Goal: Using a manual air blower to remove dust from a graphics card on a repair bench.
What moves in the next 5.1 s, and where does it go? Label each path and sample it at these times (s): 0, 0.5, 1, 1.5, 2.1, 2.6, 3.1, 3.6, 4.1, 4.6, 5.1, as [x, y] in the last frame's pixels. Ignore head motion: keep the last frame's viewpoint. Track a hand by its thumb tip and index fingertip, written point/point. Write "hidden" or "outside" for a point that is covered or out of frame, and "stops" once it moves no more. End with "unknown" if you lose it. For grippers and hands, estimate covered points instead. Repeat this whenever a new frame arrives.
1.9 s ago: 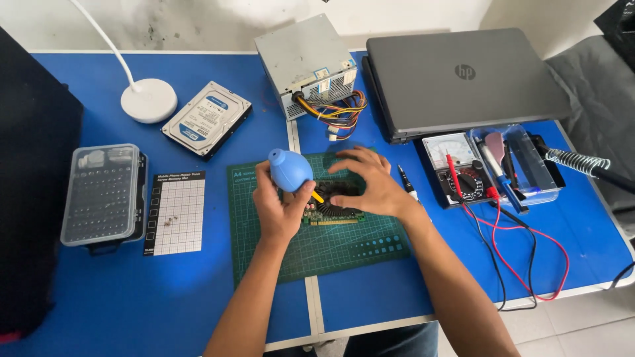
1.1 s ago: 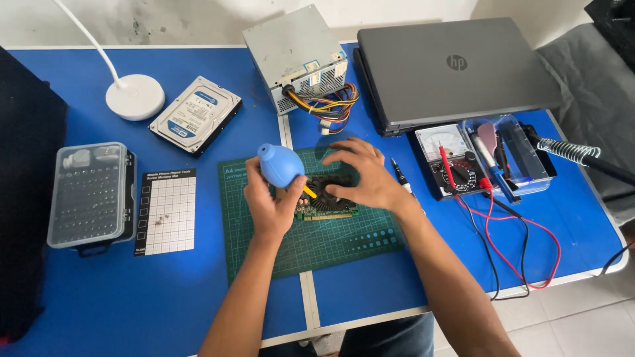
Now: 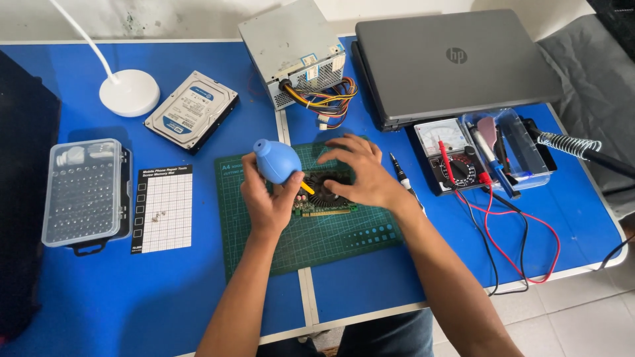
blue air blower with yellow nozzle: [279, 163] [279, 162] [279, 162] [279, 162] [279, 163] [279, 162] [278, 161] [277, 161] [278, 160] [278, 159] [267, 170]
right hand: [328, 185]/[319, 161] [327, 193]/[318, 162] [329, 197]/[320, 163] [323, 187]/[318, 161] [325, 196]/[317, 161] [329, 171]/[323, 150] [334, 161]/[351, 186] [331, 169]/[340, 189] [330, 167]/[329, 175] [336, 162]/[346, 181] [331, 171]/[334, 188]

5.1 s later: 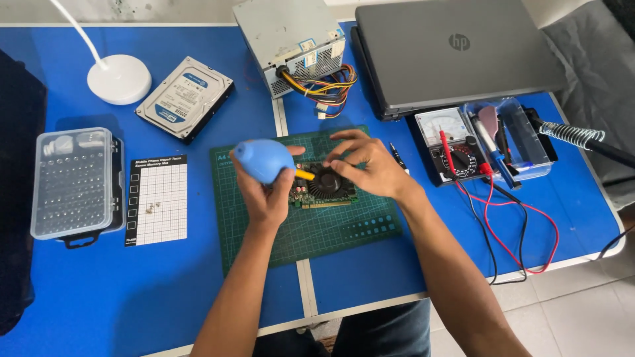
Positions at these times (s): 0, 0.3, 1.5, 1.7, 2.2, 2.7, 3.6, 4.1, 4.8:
blue air blower with yellow nozzle: [267, 162] [272, 163] [313, 167] [292, 169] [298, 158] [297, 155] [340, 153] [315, 189] [315, 187]
left hand: [297, 166]/[270, 148] [289, 166]/[273, 158] [329, 176]/[311, 159] [310, 182]/[287, 163] [317, 171]/[297, 153] [316, 164]/[295, 151] [249, 134]/[269, 129] [257, 136]/[277, 133] [276, 137]/[292, 140]
right hand: [332, 163]/[336, 181] [333, 156]/[340, 163] [350, 149]/[354, 156] [334, 152]/[336, 161] [339, 143]/[346, 153] [340, 137]/[339, 146] [327, 171]/[327, 134] [296, 205]/[300, 171] [295, 208]/[295, 169]

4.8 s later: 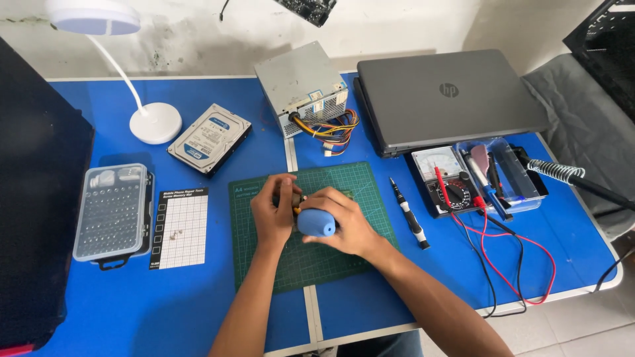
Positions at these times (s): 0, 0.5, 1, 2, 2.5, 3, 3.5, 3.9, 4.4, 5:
blue air blower with yellow nozzle: [316, 222] [317, 219] [320, 211] [337, 199] [330, 203] [327, 209] [334, 193] [333, 196] [333, 195] [332, 190]
right hand: [298, 240]/[298, 206] [301, 244]/[303, 204] [303, 222]/[307, 198] [330, 210]/[322, 190] [320, 216]/[314, 192] [316, 231]/[313, 196] [328, 196]/[330, 180] [326, 194]/[329, 184] [327, 195]/[332, 184] [323, 193]/[328, 179]

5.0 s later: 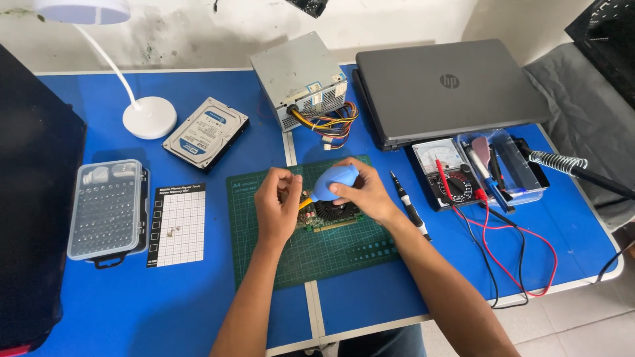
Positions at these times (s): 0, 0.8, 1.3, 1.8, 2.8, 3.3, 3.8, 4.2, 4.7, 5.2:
blue air blower with yellow nozzle: [334, 183] [334, 186] [306, 173] [290, 174] [279, 178] [273, 180] [286, 186] [295, 186] [296, 186] [316, 190]
left hand: [295, 175]/[297, 184] [344, 213]/[326, 171] [320, 187]/[296, 160] [306, 184]/[284, 157] [291, 177]/[275, 164] [280, 174]/[271, 178] [296, 179]/[281, 173] [308, 182]/[295, 171] [298, 180]/[297, 174] [328, 194]/[303, 170]
right hand: [326, 187]/[330, 173] [328, 199]/[335, 162] [349, 163]/[343, 153] [331, 178]/[323, 169] [344, 168]/[327, 170] [320, 229]/[316, 172] [333, 183]/[326, 167] [330, 184]/[323, 171] [332, 178]/[323, 170] [308, 221]/[311, 172]

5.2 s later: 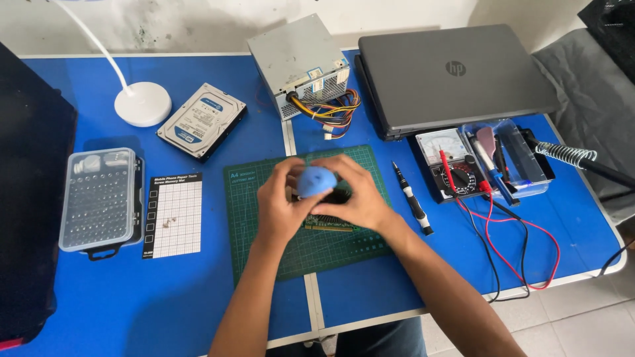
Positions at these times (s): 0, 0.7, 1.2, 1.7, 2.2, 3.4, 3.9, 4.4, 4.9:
blue air blower with yellow nozzle: [316, 182] [371, 146] [378, 145] [371, 147] [377, 147] [341, 175] [340, 179] [347, 175] [351, 172]
green graphics card with black fan: [323, 211] [323, 211] [314, 194] stops
left hand: [328, 187]/[302, 162] [341, 242]/[338, 182] [327, 215]/[308, 180] [330, 209]/[314, 175] stops
right hand: [308, 214]/[310, 163] [354, 158]/[361, 151] [361, 150]/[378, 134] [364, 150]/[375, 130] [371, 145]/[373, 144] [322, 195]/[340, 155] [326, 187]/[335, 159] [335, 180]/[342, 158] [332, 184]/[345, 154]

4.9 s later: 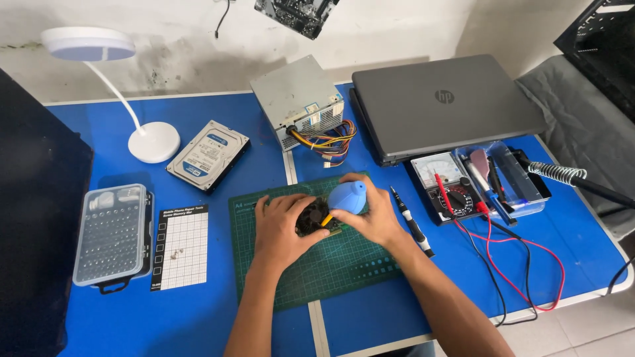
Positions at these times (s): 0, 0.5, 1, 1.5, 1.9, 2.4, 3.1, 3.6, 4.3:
blue air blower with yellow nozzle: [347, 198] [349, 201] [350, 202] [362, 192] [353, 192] [350, 194] [351, 196] [343, 199] [333, 208]
right hand: [330, 210]/[341, 181] [330, 216]/[346, 182] [331, 212]/[348, 182] [341, 203]/[360, 173] [333, 204]/[354, 173] [331, 208]/[349, 174] [334, 208]/[347, 181] [326, 207]/[336, 184] [324, 208]/[326, 187]

